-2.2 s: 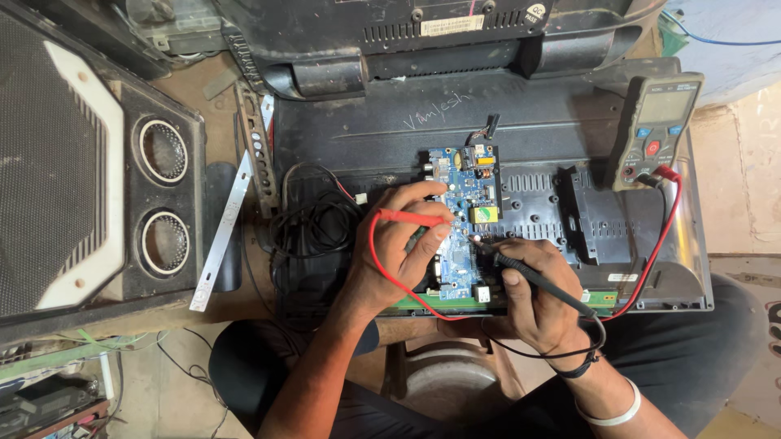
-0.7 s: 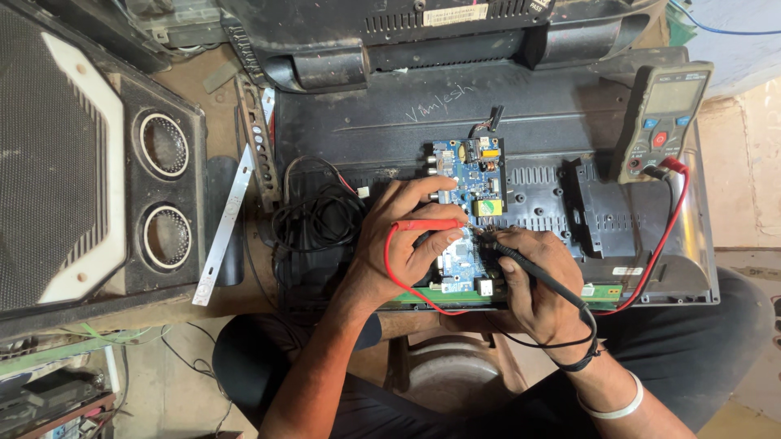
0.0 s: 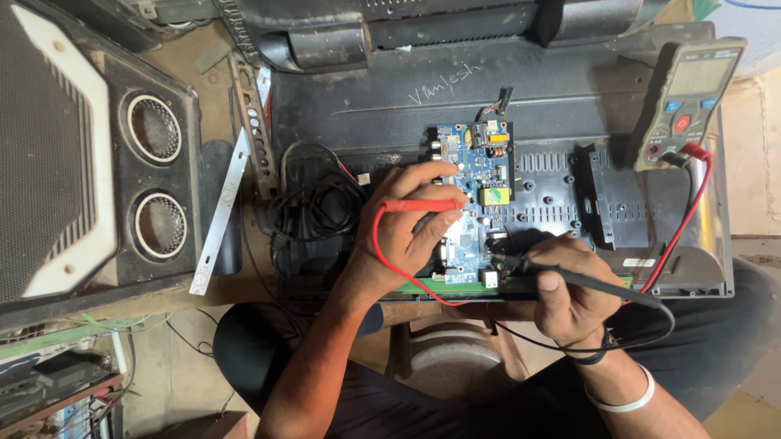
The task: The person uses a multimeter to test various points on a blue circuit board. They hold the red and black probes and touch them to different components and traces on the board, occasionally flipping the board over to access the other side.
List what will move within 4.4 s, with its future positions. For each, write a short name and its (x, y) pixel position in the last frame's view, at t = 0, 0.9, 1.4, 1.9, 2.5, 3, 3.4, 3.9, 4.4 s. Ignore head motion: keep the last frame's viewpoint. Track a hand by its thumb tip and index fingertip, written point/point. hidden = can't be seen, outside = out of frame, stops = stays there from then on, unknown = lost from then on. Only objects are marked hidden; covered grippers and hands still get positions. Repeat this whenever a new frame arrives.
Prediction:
blue circuit board: (475, 202) (475, 202) (475, 202) (475, 202) (489, 195) (516, 193) (503, 194) (477, 197) (475, 197)
red multimeter probe: (426, 205) (436, 208) (436, 209) (431, 207) (404, 226) (394, 215) (389, 212) (372, 204) (381, 204)
black multimeter probe: (581, 279) (545, 280) (539, 293) (549, 295) (543, 275) (582, 271) (576, 274) (530, 281) (510, 260)
left hand: (456, 214)/(459, 199) (468, 226)/(461, 212) (469, 225)/(460, 211) (463, 225)/(458, 210) (453, 239)/(460, 221) (445, 228)/(451, 212) (439, 208)/(443, 186) (404, 183)/(408, 152) (412, 180)/(414, 150)
right hand: (544, 272)/(541, 256) (507, 256)/(516, 245) (498, 263)/(509, 248) (521, 273)/(524, 264) (477, 287)/(522, 270) (511, 287)/(560, 269) (504, 283)/(548, 267) (478, 302)/(497, 274) (459, 288)/(481, 252)

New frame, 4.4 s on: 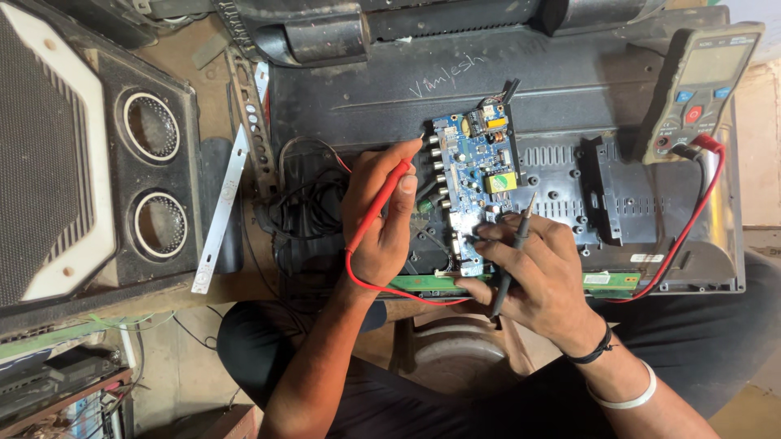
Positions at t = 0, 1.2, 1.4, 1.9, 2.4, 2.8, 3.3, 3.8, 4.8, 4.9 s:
blue circuit board: (478, 191) (481, 185) (478, 185) (477, 185) (478, 185) (478, 185) (542, 173) (534, 176) (460, 203) (462, 201)
black multimeter probe: (514, 256) (533, 263) (520, 259) (518, 256) (518, 255) (520, 259) (617, 260) (611, 258) (528, 285) (535, 292)
left hand: (413, 176)/(414, 144) (416, 178)/(421, 148) (411, 180)/(417, 145) (412, 180)/(414, 155) (414, 179)/(419, 156) (417, 179)/(421, 157) (419, 177)/(423, 154) (421, 178)/(424, 156) (396, 184)/(383, 136) (390, 186)/(380, 130)
right hand: (461, 284)/(484, 248) (469, 279)/(506, 247) (464, 278)/(493, 248) (464, 279)/(490, 249) (463, 278)/(489, 247) (464, 277)/(493, 246) (562, 275)/(610, 241) (552, 275)/(603, 243) (477, 289)/(499, 289) (483, 285)/(503, 284)

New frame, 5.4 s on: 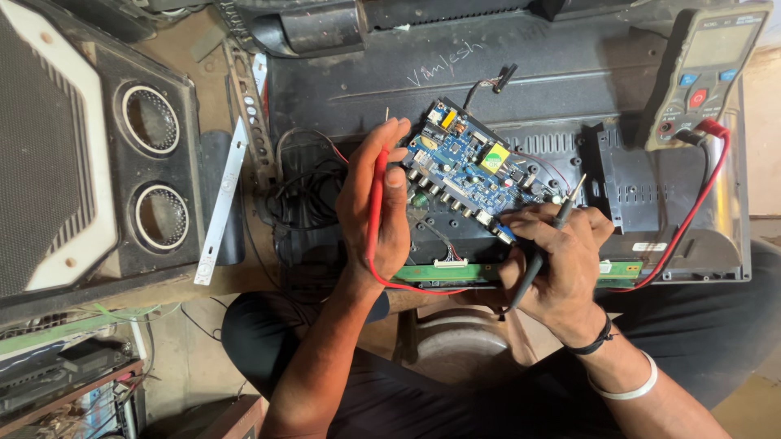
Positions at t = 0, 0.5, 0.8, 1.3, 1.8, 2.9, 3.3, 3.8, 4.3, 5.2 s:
blue circuit board: (482, 174) (481, 189) (491, 197) (496, 202) stops
red multimeter probe: (377, 195) (367, 200) (365, 202) (374, 203) (383, 203) (390, 213) (475, 283) (491, 278) stops
black multimeter probe: (543, 248) (544, 259) (572, 264) (561, 255) (632, 272) (642, 288) (617, 294) (610, 291) (603, 292) (623, 274)
left hand: (394, 174)/(392, 125) (386, 171)/(388, 130) (388, 173)/(397, 133) (409, 171)/(421, 146) (418, 178)/(425, 153) (426, 192)/(438, 157) (510, 268)/(521, 210) (527, 241)/(534, 224) stops
right hand: (516, 247)/(521, 227) (511, 249)/(515, 250) (528, 245)/(542, 260) (525, 242)/(537, 246) (614, 292)/(597, 248) (587, 240)/(600, 235) (573, 243)/(591, 231) (569, 241)/(587, 234) (568, 242)/(580, 234) (582, 240)/(598, 222)

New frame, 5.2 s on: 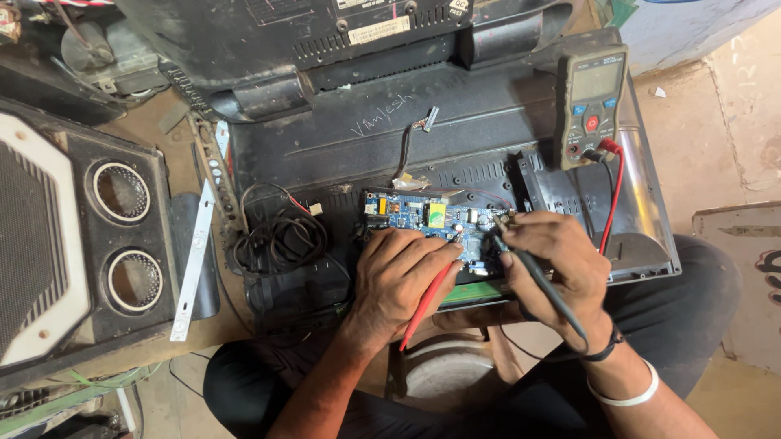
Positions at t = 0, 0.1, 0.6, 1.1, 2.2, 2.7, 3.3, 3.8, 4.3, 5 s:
black multimeter probe: (541, 279) (542, 270) (572, 236) (570, 226) (550, 216) (573, 247) (585, 247) (588, 243) (614, 246) (582, 223)
right hand: (503, 253)/(512, 236) (506, 253)/(514, 224) (538, 234)/(530, 214) (521, 222)/(513, 209) (507, 221)/(502, 209) (522, 227)/(523, 216) (529, 230)/(528, 219) (528, 229)/(529, 218) (575, 236)/(571, 219) (524, 211)/(523, 206)

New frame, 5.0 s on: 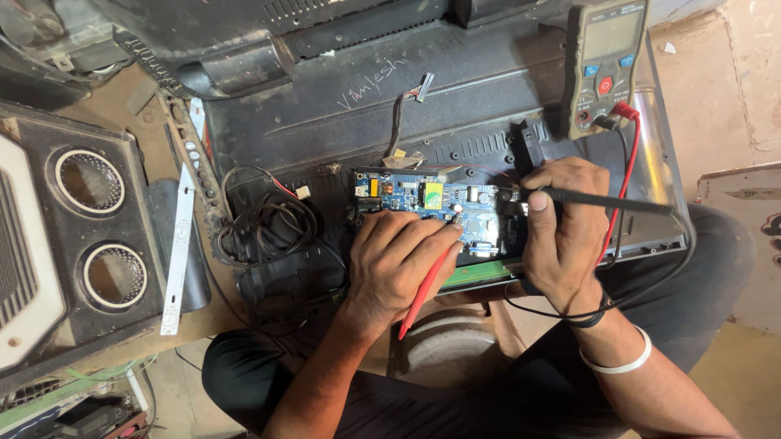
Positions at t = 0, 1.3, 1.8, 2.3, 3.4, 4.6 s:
red multimeter probe: (425, 287) (425, 288) (425, 289) (424, 290) (421, 289) (331, 273)
black multimeter probe: (596, 200) (574, 206) (573, 206) (578, 210) (576, 208) (580, 214)
left hand: (459, 244)/(457, 231) (459, 249)/(457, 233) (460, 246)/(458, 232) (459, 251)/(458, 235) (455, 249)/(454, 232) (363, 227)/(343, 213)
right hand: (531, 188)/(530, 182) (516, 195)/(520, 185) (517, 196)/(520, 186) (519, 200)/(526, 187) (514, 206)/(517, 192) (517, 207)/(519, 196)

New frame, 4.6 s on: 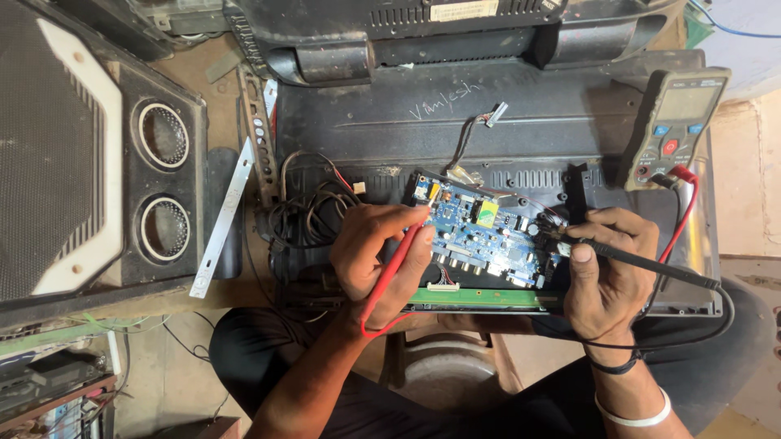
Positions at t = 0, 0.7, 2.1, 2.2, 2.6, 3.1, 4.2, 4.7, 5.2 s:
red multimeter probe: (393, 266) (369, 243) (383, 248) (385, 246) (389, 244) (347, 222) (401, 228) (398, 224) (401, 232)
black multimeter probe: (637, 261) (635, 259) (627, 260) (629, 260) (628, 263) (631, 264) (635, 267) (643, 272) (586, 318)
left hand: (431, 229)/(421, 211) (410, 203)/(402, 201) (415, 217)/(405, 218) (415, 219)/(405, 220) (418, 219)/(409, 199) (394, 206)/(398, 183) (441, 224)/(444, 201) stops
right hand: (577, 242)/(575, 233) (573, 241)/(572, 232) (568, 241)/(572, 232) (567, 240)/(571, 231) (569, 243)/(572, 230) (572, 243)/(575, 232) (576, 244)/(579, 233) (589, 247)/(590, 235) (540, 272)/(564, 269)

